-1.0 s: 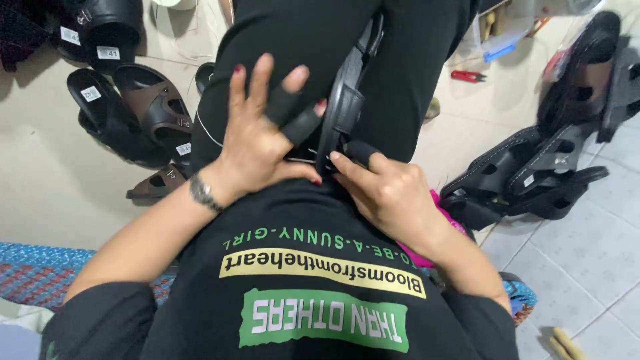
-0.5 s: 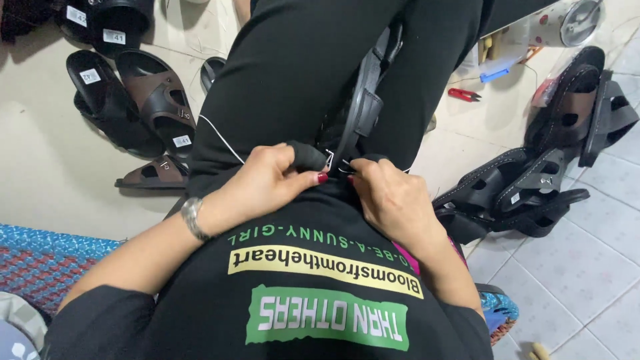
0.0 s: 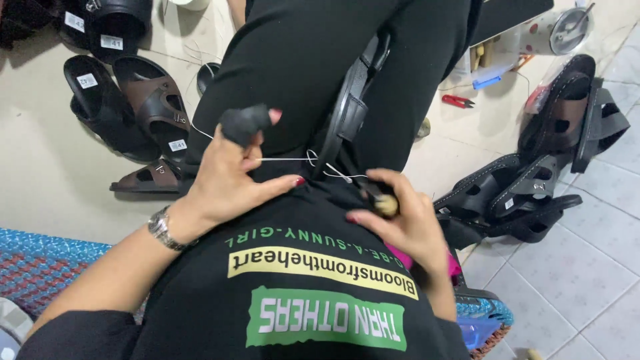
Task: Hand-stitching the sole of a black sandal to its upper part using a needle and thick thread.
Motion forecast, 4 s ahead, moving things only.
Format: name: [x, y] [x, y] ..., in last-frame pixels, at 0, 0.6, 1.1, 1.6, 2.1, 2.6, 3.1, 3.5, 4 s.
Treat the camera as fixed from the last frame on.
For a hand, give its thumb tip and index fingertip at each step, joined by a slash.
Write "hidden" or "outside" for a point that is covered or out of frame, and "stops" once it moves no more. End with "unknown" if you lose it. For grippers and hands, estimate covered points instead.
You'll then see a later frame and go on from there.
black sandal: [350, 105] [358, 103] [356, 102] [354, 104] [361, 106] [354, 107] [357, 101] [365, 104] [354, 95]
wooden-handled stitching awl: [378, 199] [374, 186] [347, 200] [378, 179] [409, 157] [393, 164] [377, 171] [341, 166] hidden
thick white thread: [311, 159] [324, 164] [322, 167] [335, 173] [333, 167] [321, 169] [333, 166] [332, 157] [321, 154]
left hand: [305, 186]/[281, 135] [336, 186]/[314, 153] [321, 181]/[317, 133] [245, 125]/[238, 105] [300, 179]/[259, 172] [222, 120]/[205, 45] [323, 177]/[342, 109] [311, 169]/[295, 152] [333, 180]/[307, 156]
right hand: [357, 212]/[365, 175] [343, 194]/[348, 191] [363, 185]/[351, 174] unknown

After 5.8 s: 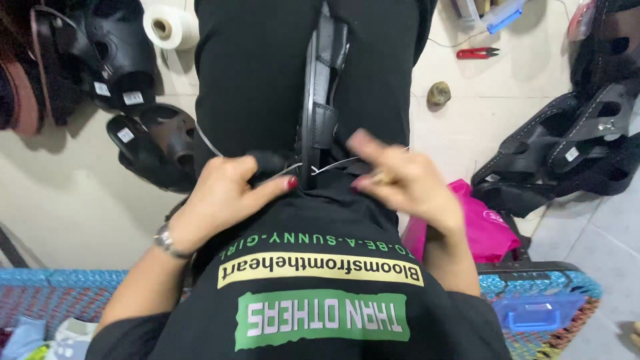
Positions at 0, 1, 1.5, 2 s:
wooden-handled stitching awl: [380, 179] [364, 166] [345, 165] [325, 164]
left hand: [283, 188]/[270, 185] [293, 187]/[282, 91] [314, 180]/[319, 108] [288, 179]/[299, 169]
right hand: [372, 183]/[369, 163] [362, 178]/[331, 153] [352, 178]/[324, 154] [341, 170]/[337, 157]

